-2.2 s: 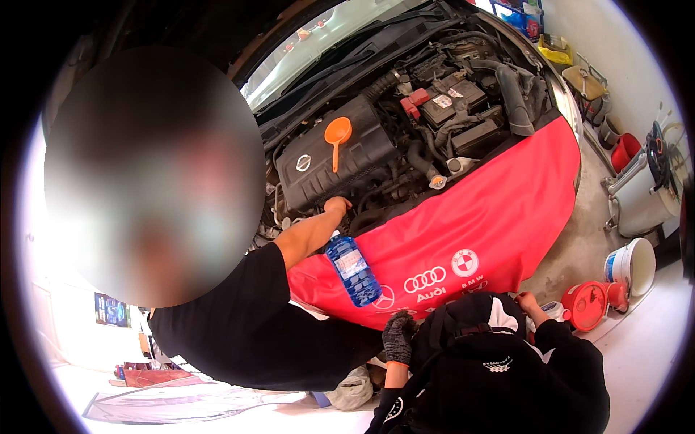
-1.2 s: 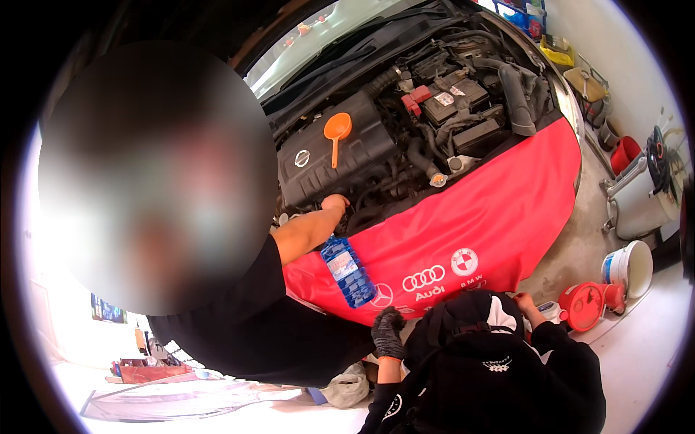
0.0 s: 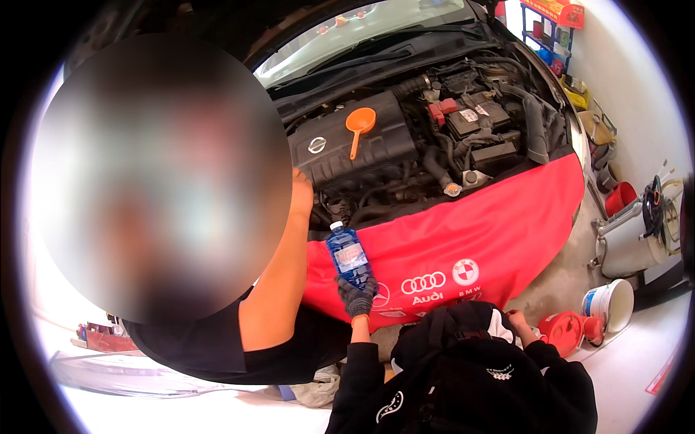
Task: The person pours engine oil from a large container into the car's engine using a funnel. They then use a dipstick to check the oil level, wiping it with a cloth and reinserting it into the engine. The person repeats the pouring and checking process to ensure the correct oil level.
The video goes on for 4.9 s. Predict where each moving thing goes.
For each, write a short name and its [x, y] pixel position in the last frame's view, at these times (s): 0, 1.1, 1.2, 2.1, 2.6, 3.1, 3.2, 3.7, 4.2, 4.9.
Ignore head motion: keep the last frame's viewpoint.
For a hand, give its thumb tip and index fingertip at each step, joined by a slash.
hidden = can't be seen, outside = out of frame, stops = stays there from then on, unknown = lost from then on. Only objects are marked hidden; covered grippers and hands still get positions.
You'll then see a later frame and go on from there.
right hand: [506, 315]/[504, 315] [502, 313]/[503, 314] [500, 313]/[502, 314] [508, 309]/[507, 309] [510, 308]/[508, 308] [508, 305]/[506, 305] [508, 305]/[505, 305] [511, 305]/[508, 306] [512, 295]/[510, 295] [508, 284]/[503, 281]

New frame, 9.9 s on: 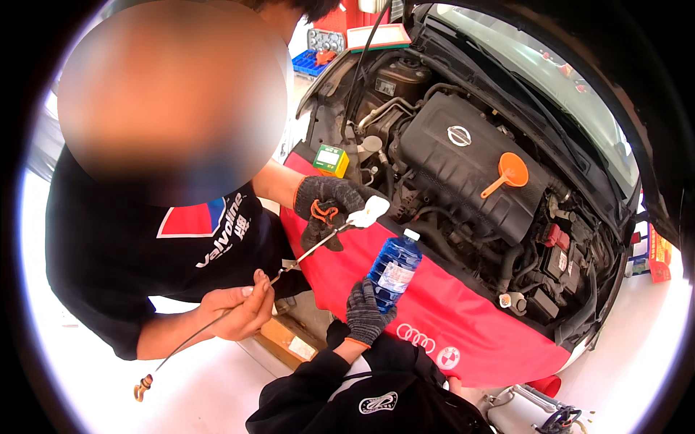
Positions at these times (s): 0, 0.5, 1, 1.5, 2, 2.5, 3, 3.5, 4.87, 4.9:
right hand: [454, 378]/[451, 376] [440, 371]/[437, 368] [430, 372]/[428, 369] [424, 374]/[428, 366] [426, 371]/[427, 367] [428, 376]/[428, 374] [428, 375]/[427, 375] [428, 375]/[426, 375] [424, 371]/[421, 371] [425, 371]/[422, 371]

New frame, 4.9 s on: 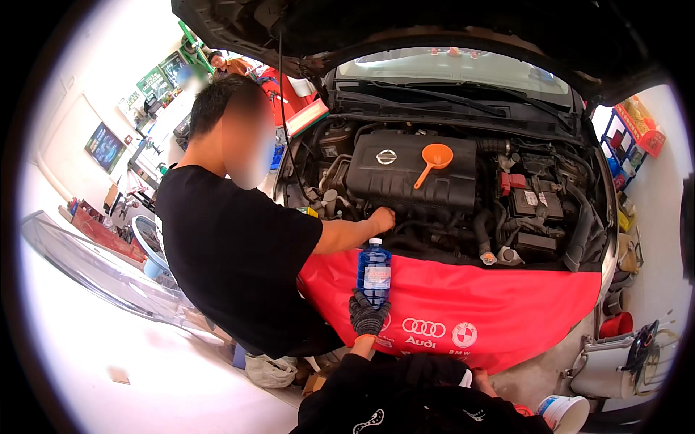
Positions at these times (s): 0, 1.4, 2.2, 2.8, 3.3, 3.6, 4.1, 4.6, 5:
right hand: [470, 369]/[468, 371] [465, 318]/[471, 315] [475, 320]/[479, 318] [475, 322]/[481, 321] [476, 322]/[481, 320] [476, 322]/[480, 320] [476, 322]/[480, 320] [474, 321]/[478, 319] [468, 321]/[473, 318]

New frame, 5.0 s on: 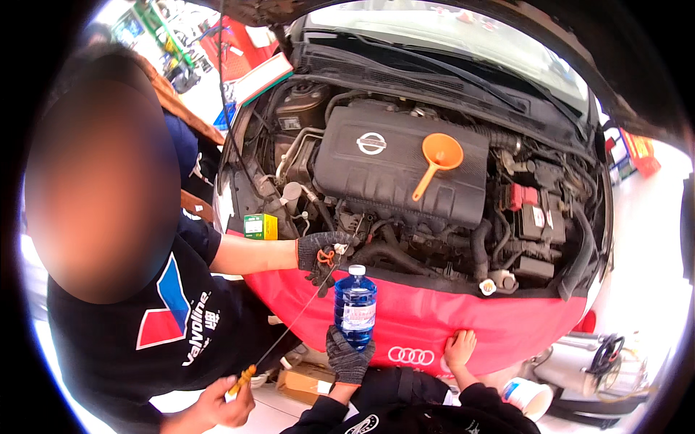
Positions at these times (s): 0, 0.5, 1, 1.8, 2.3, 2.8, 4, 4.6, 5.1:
large gold engine oil jug: hidden hidden hidden hidden [286, 356] [286, 356] [279, 354] [234, 403] outside
red oil jug cap: hidden hidden hidden hidden [272, 349] [272, 349] [271, 342] [238, 378] outside
left hand: [372, 344]/[332, 327] [367, 339]/[326, 324] [366, 334]/[324, 319] [366, 334]/[324, 320] [369, 333]/[327, 319] [345, 338]/[319, 329] [301, 350]/[301, 355] [267, 410]/[253, 403] outside
right hand: [454, 338]/[459, 335] [449, 335]/[456, 332] [451, 332]/[455, 331] [448, 330]/[453, 329] [451, 330]/[455, 329] [390, 329]/[389, 327] [342, 375]/[342, 373] [247, 371]/[251, 362] outside

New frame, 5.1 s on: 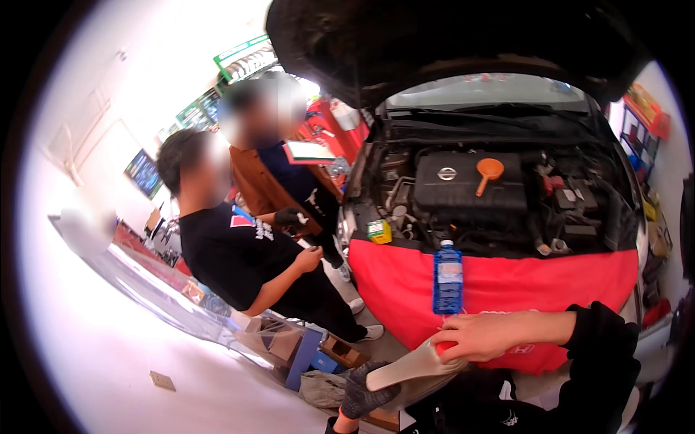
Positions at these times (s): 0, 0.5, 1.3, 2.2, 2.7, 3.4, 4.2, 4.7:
large gold engine oil jug: [418, 372] [511, 338] [524, 339] [504, 328] [557, 259] [522, 198] [522, 186] [518, 184]
red oil jug cap: [445, 349] [545, 324] [552, 324] hidden hidden [551, 310] stops
left hand: [400, 385]/[388, 365] [483, 352]/[478, 331] [500, 358]/[499, 334] [475, 339]/[460, 322] [531, 262]/[521, 245] [507, 196]/[517, 194] [511, 192]/[518, 189] [509, 191]/[516, 189]
right hand: [456, 360]/[447, 360] [533, 348]/[533, 328] [551, 343]/[545, 329] [541, 320]/[549, 312] [585, 302]/[572, 289] [576, 228]/[566, 228] [571, 196]/[564, 202] [565, 187]/[560, 195]

